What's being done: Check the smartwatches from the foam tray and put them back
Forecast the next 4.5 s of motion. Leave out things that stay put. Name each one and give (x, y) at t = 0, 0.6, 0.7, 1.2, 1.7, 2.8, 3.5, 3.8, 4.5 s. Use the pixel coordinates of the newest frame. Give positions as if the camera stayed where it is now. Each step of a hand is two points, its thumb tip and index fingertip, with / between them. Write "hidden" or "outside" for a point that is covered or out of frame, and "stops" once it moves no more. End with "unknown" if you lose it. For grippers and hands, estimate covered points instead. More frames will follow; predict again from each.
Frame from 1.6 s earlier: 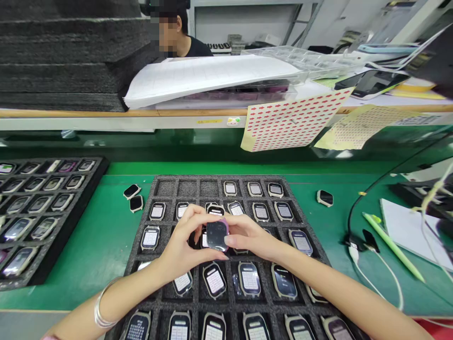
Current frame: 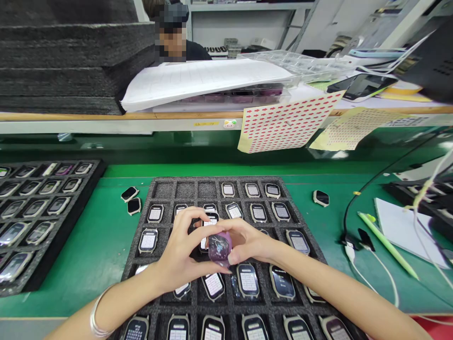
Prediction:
purple smartwatch: (219, 246) (218, 246) (219, 245) (219, 245) (218, 244) (212, 231) (213, 232) (212, 233) (193, 213)
silver smartwatch: (210, 220) (210, 220) (210, 219) (210, 220) (210, 218) (227, 200) (223, 205) (222, 206) (230, 216)
left hand: (226, 263)/(223, 228) (225, 260)/(222, 227) (225, 259)/(222, 226) (224, 259)/(222, 227) (224, 258)/(222, 226) (217, 241)/(213, 214) (217, 243)/(217, 218) (216, 244)/(214, 219) (191, 221)/(197, 200)
right hand: (229, 264)/(209, 239) (229, 261)/(205, 234) (228, 260)/(204, 232) (229, 263)/(206, 236) (228, 260)/(205, 234) (219, 225)/(212, 207) (213, 233)/(205, 214) (216, 226)/(206, 215) (229, 212)/(220, 196)

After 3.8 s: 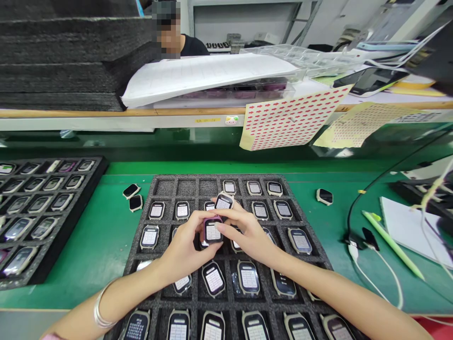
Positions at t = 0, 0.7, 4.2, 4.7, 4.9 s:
purple smartwatch: (213, 230) (194, 210) (155, 254) (210, 232) (212, 231)
silver smartwatch: (224, 203) (232, 214) (258, 241) (259, 233) (260, 233)
left hand: (217, 241)/(216, 217) (192, 218)/(198, 198) (166, 292)/(168, 214) (225, 246)/(223, 212) (222, 235)/(226, 213)
right hand: (218, 224)/(207, 212) (230, 210)/(221, 193) (255, 251)/(240, 197) (253, 229)/(243, 203) (254, 227)/(243, 202)

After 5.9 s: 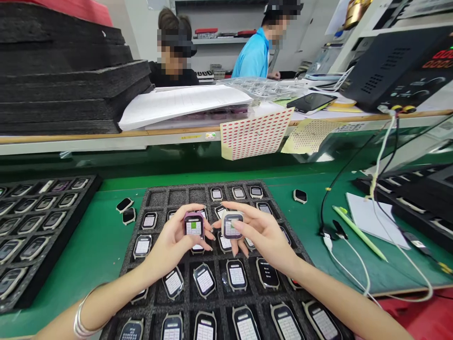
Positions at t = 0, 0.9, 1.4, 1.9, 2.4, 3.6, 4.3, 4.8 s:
purple smartwatch: (194, 227) (189, 225) (170, 202) (170, 199) (171, 199) (178, 198) stops
silver smartwatch: (232, 225) (219, 212) (195, 194) stops
silver smartwatch: (217, 194) (217, 194) (217, 194) (217, 194) (217, 194) (222, 195) (201, 205) (207, 217)
silver smartwatch: (238, 193) (238, 193) (238, 193) (237, 192) (236, 192) (270, 188) (252, 211) (249, 217)
left hand: (205, 232)/(206, 208) (207, 243)/(194, 199) (184, 211)/(177, 188) (183, 209)/(177, 186) (182, 207)/(177, 185) (228, 196)/(226, 189) (210, 216)/(210, 204) (209, 225)/(218, 205)
right hand: (233, 221)/(222, 201) (215, 226)/(211, 193) (193, 202)/(189, 184) (222, 199)/(215, 185) (241, 198)/(234, 190) (270, 193)/(258, 180) (246, 219)/(240, 192) (253, 207)/(239, 200)

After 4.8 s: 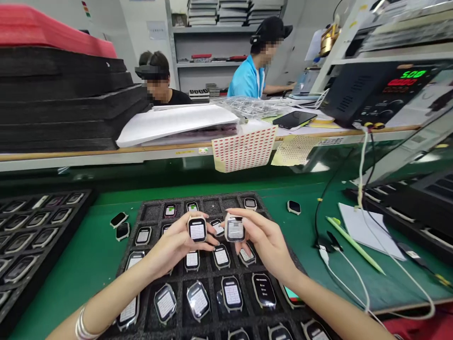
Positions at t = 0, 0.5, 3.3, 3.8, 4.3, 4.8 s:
silver smartwatch: (197, 230) (196, 230) hidden (204, 240) stops
silver smartwatch: (235, 229) (235, 231) (246, 223) (240, 236) (234, 241) (238, 243)
right hand: (241, 218)/(228, 212) (237, 226)/(228, 213) (246, 233)/(241, 203) (237, 234)/(231, 220) (235, 254)/(227, 222) (239, 239)/(230, 225)

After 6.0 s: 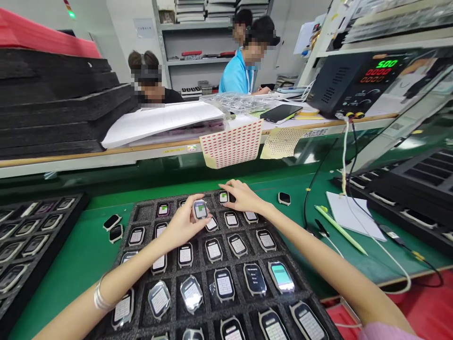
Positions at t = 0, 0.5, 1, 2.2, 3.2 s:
silver smartwatch: (241, 198) (241, 198) hidden (243, 198) (228, 231)
silver smartwatch: (251, 215) (251, 215) hidden (194, 228) (200, 233)
left hand: (210, 216)/(206, 196) (217, 208)/(217, 201) (258, 226)/(261, 211) (199, 244)/(203, 217) (202, 237)/(206, 218)

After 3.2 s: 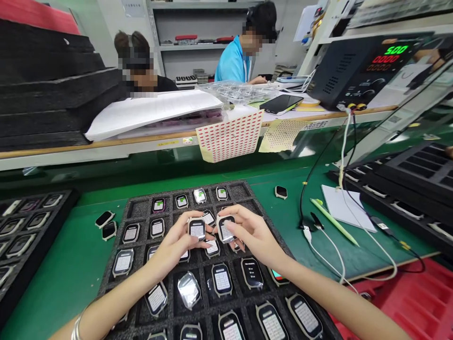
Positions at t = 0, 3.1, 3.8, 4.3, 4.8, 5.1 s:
silver smartwatch: (197, 230) (157, 248) (192, 238) stops
left hand: (199, 234)/(204, 215) (176, 258)/(172, 219) (197, 232)/(200, 209) (204, 241)/(196, 206) (199, 232)/(201, 211) (205, 245)/(196, 206)
right hand: (224, 222)/(220, 216) (221, 233)/(217, 211) (227, 232)/(220, 213) (229, 231)/(219, 214) (228, 242)/(218, 219) (223, 250)/(216, 220)

